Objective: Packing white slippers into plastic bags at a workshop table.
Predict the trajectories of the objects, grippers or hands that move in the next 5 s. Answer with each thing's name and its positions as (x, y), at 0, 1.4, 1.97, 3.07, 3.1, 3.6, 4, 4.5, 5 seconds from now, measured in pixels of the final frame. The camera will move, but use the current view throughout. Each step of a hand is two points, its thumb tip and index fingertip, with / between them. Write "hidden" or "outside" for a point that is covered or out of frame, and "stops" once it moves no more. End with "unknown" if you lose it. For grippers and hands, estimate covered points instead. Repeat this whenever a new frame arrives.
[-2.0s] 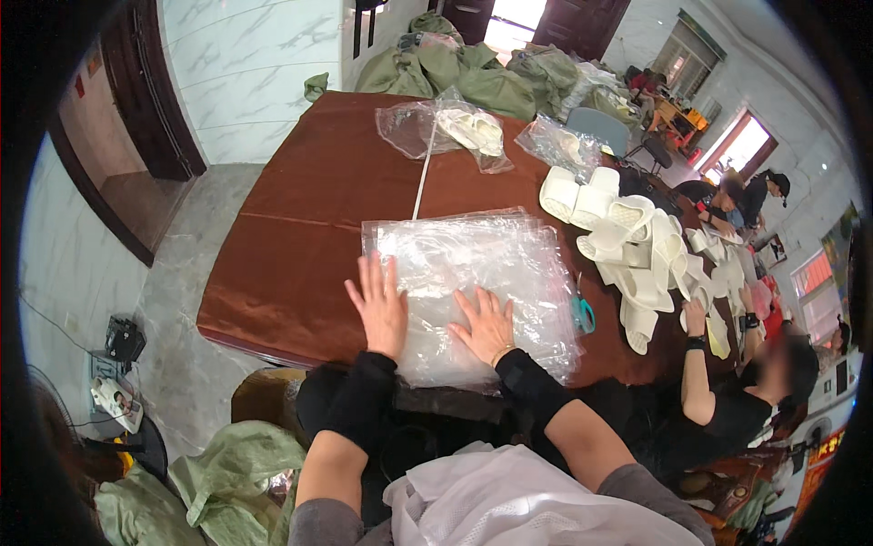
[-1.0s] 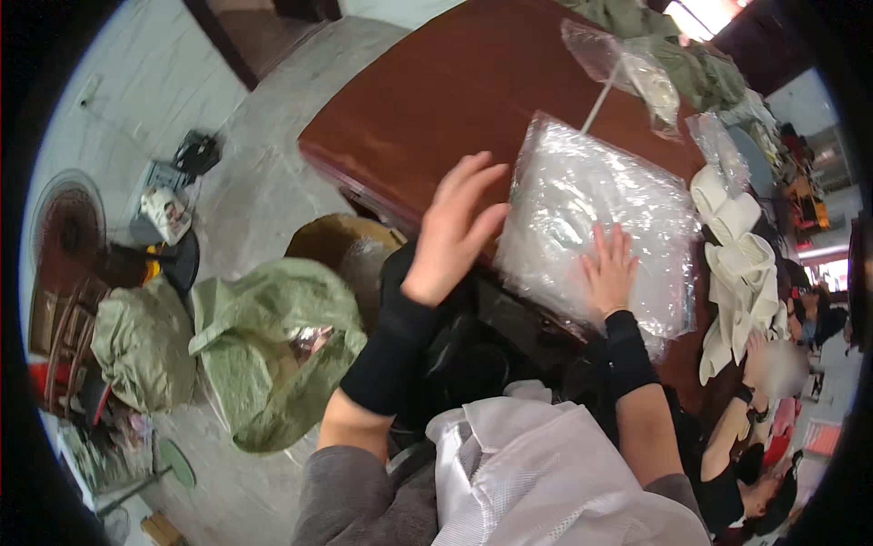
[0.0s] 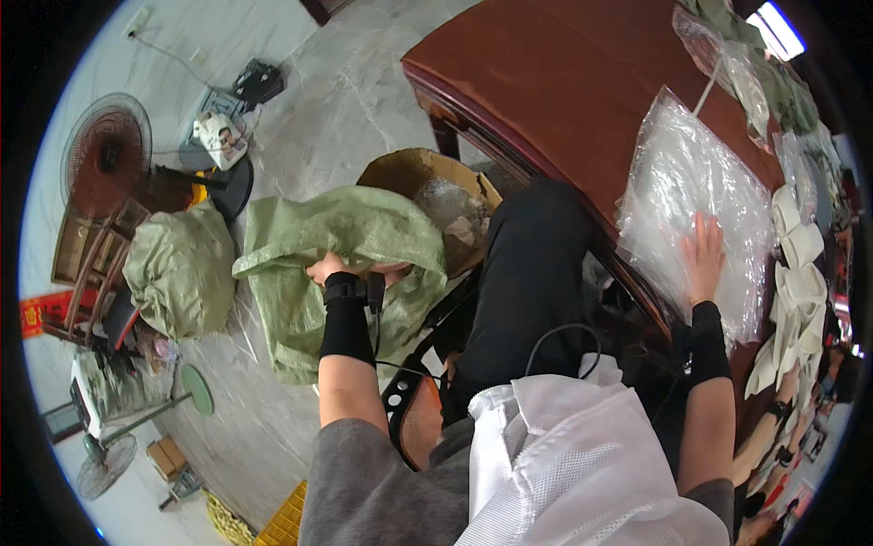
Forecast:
pair of white slippers: hidden (333, 312) (627, 225) (728, 237) (729, 235) (744, 246) stops
clear plastic bag: hidden (330, 318) (612, 207) (702, 225) (703, 224) (709, 229) (709, 229) (709, 229) (715, 232)
green woven sack: (341, 280) (528, 311) stops
left hand: (325, 252)/(312, 268) (308, 355)/(307, 356) (378, 238)/(353, 180) (663, 110)/(656, 114) (663, 112)/(657, 114) (655, 158)/(657, 141) (630, 191)/(638, 165) (632, 192)/(641, 170) unknown

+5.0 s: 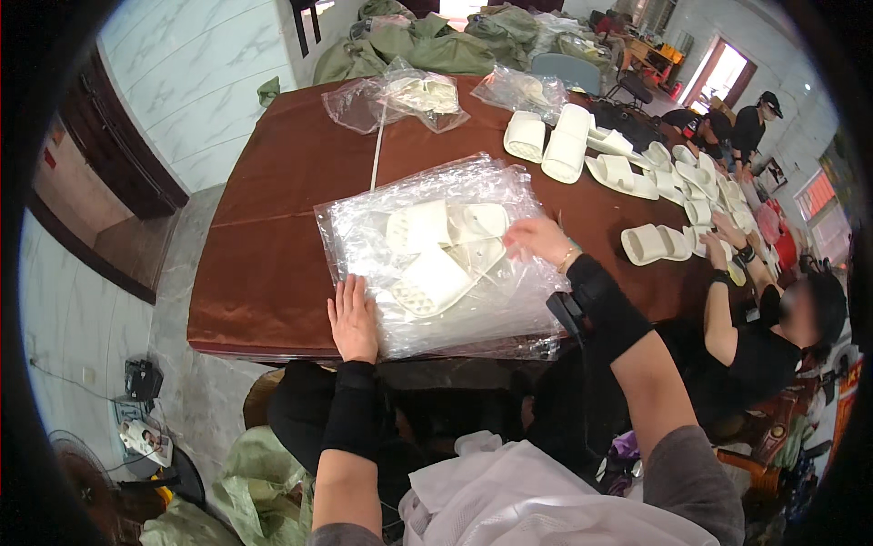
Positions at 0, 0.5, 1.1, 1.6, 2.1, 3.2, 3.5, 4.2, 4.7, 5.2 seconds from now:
pair of white slippers: (445, 255) (442, 255) (449, 236) (440, 244) (443, 244) (448, 264) stops
teal-handled scissors: (568, 250) (568, 250) (568, 250) (568, 250) (568, 250) (568, 250) (556, 241) (570, 253) (553, 235) (512, 258)
right hand: (516, 239)/(511, 238) (493, 220)/(504, 236) (506, 219)/(498, 223) (489, 227)/(485, 229) (489, 228)/(485, 232) (509, 247)/(506, 255) (556, 249)/(560, 233) (569, 258)/(577, 247) (549, 249)/(555, 223) (510, 270)/(500, 257)

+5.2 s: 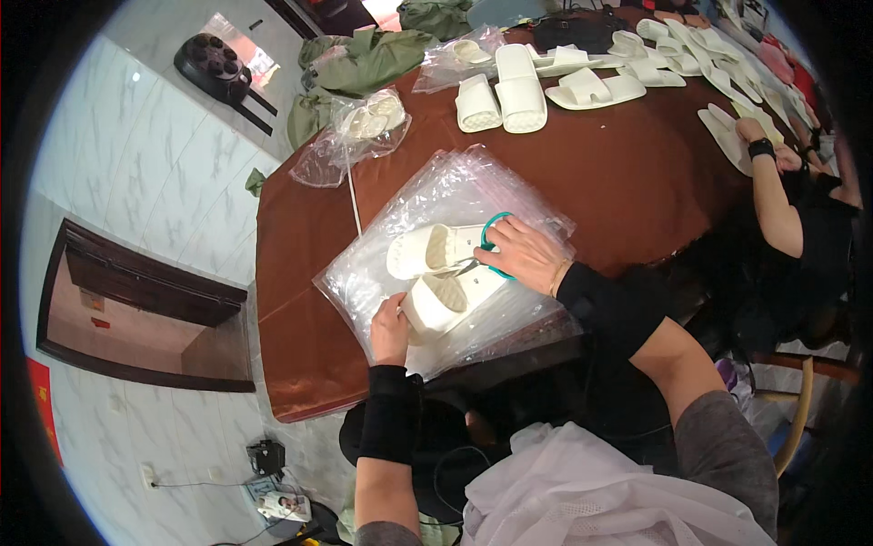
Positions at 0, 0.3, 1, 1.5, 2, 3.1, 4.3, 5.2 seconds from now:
pair of white slippers: (439, 277) (439, 277) (439, 277) (439, 277) (435, 276) (471, 254) (632, 148) (632, 148)
teal-handled scissors: (484, 253) (469, 257) (557, 225) (560, 223) (558, 232) stops
green woven sack: (356, 512) (356, 512) (356, 512) (356, 512) (356, 512) (356, 512) (356, 512) (393, 511)
left hand: (399, 311)/(402, 294) (400, 312)/(403, 296) (317, 369)/(314, 358) (351, 445)/(347, 438) (310, 381)/(307, 368) (423, 306)/(401, 274) (383, 342)/(370, 321) (397, 503)/(405, 497)
right hand: (498, 259)/(482, 250) (483, 265)/(465, 254) (563, 222)/(559, 206) (555, 197)/(552, 183) (446, 287)/(455, 280) (497, 274)/(504, 253) (490, 333)/(464, 303) (509, 284)/(481, 263)

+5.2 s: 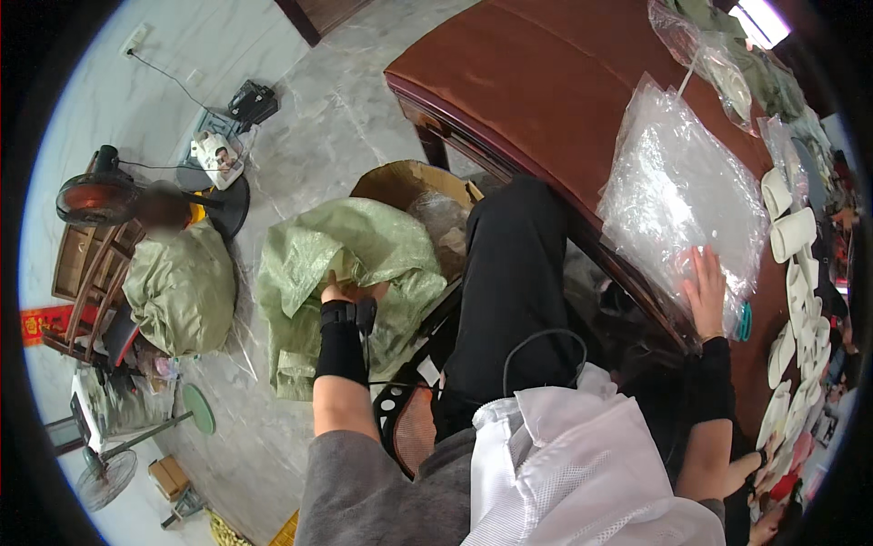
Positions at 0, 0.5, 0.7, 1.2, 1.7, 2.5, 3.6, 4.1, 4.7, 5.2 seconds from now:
pair of white slippers: hidden (330, 287) (320, 307) (405, 118) (649, 203) (642, 217) (652, 219) (672, 214) (733, 277) (810, 282)
clear plastic bag: hidden (332, 294) (325, 317) (578, 110) (700, 220) (683, 213) hidden (678, 209) stops
green woven sack: (348, 289) (376, 273) stops
left hand: (329, 271)/(342, 274) (311, 311)/(307, 309) (296, 354)/(280, 348) (278, 106)/(278, 75) (656, 105)/(664, 89) (610, 159)/(615, 141) unknown
right hand: (686, 280)/(695, 248) (679, 278)/(689, 247) (674, 275)/(686, 244) (659, 273)/(676, 243) (653, 268)/(672, 240) (735, 262)/(727, 258) (684, 249)/(705, 219) (698, 249)/(705, 233) (744, 313)/(750, 297) (791, 330)/(793, 324)

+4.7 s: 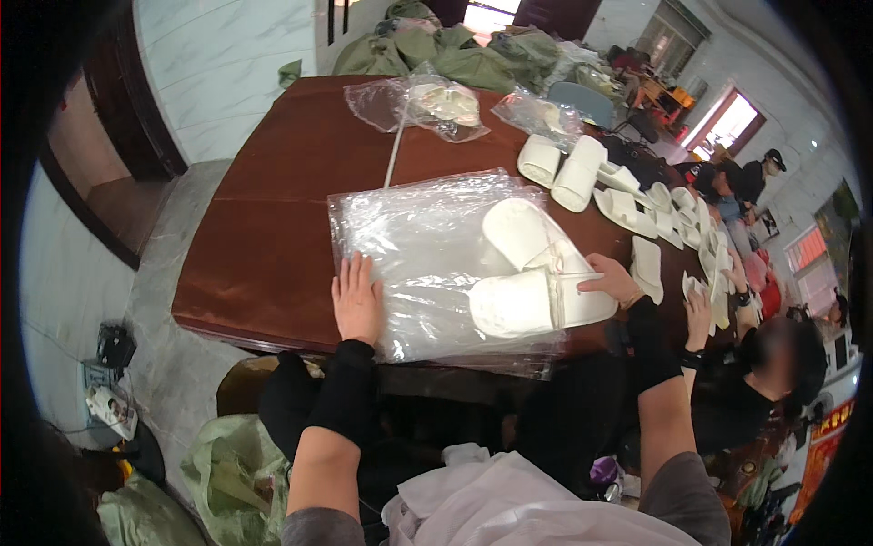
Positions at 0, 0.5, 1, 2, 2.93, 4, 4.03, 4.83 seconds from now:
pair of white slippers: (540, 273) (615, 207) (461, 287) (461, 287) (461, 287) (459, 286) (456, 286) (482, 301)
teal-handled scissors: (575, 292) (575, 292) (575, 292) (596, 294) (452, 315) (576, 296) stops
right hand: (578, 286)/(577, 267) (633, 259)/(634, 248) (524, 288)/(527, 271) (586, 304)/(593, 286) (462, 324)/(457, 295) (501, 313)/(497, 307) (487, 317)/(484, 310) (505, 335)/(516, 325)

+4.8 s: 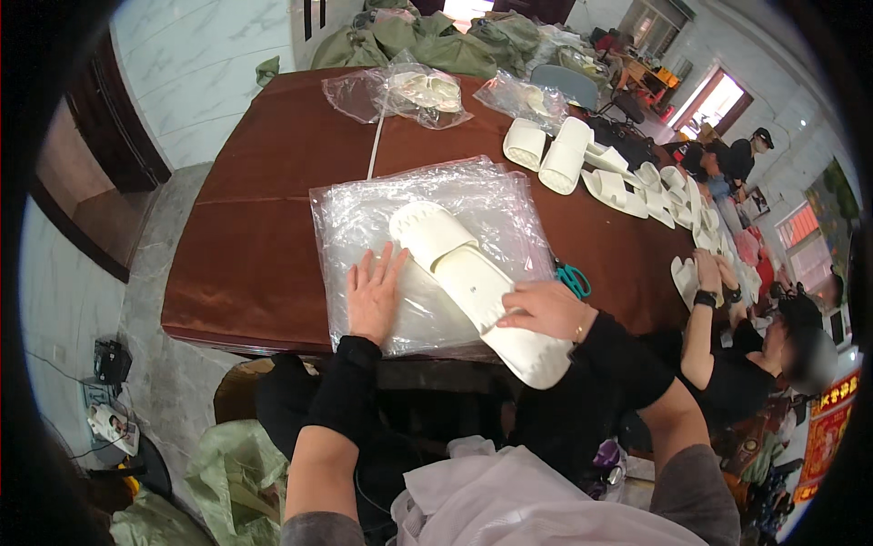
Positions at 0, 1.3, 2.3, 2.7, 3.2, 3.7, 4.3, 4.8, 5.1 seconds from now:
pair of white slippers: (475, 289) (595, 230) stops
clear plastic bag: (427, 257) (427, 257) (427, 257) (427, 257) (427, 257) (420, 250) (495, 252) (489, 239) (428, 258)
green woven sack: (239, 478) (239, 478) (239, 478) (253, 509) (257, 498) (240, 504) (295, 491) stops
left hand: (389, 285)/(401, 253) (383, 287)/(389, 259) (309, 513)/(307, 504) (268, 486)/(261, 489) (296, 477)/(280, 481) (273, 489)/(253, 486) (262, 442)/(259, 425) (544, 314)/(562, 276) (398, 320)/(389, 291)
right hand: (500, 324)/(511, 314) (480, 316)/(479, 284) (496, 302)/(488, 276) (497, 301)/(489, 274) (498, 302)/(491, 275) (497, 304)/(496, 275) (496, 312)/(494, 284) (488, 313)/(484, 283) (484, 311)/(481, 281)

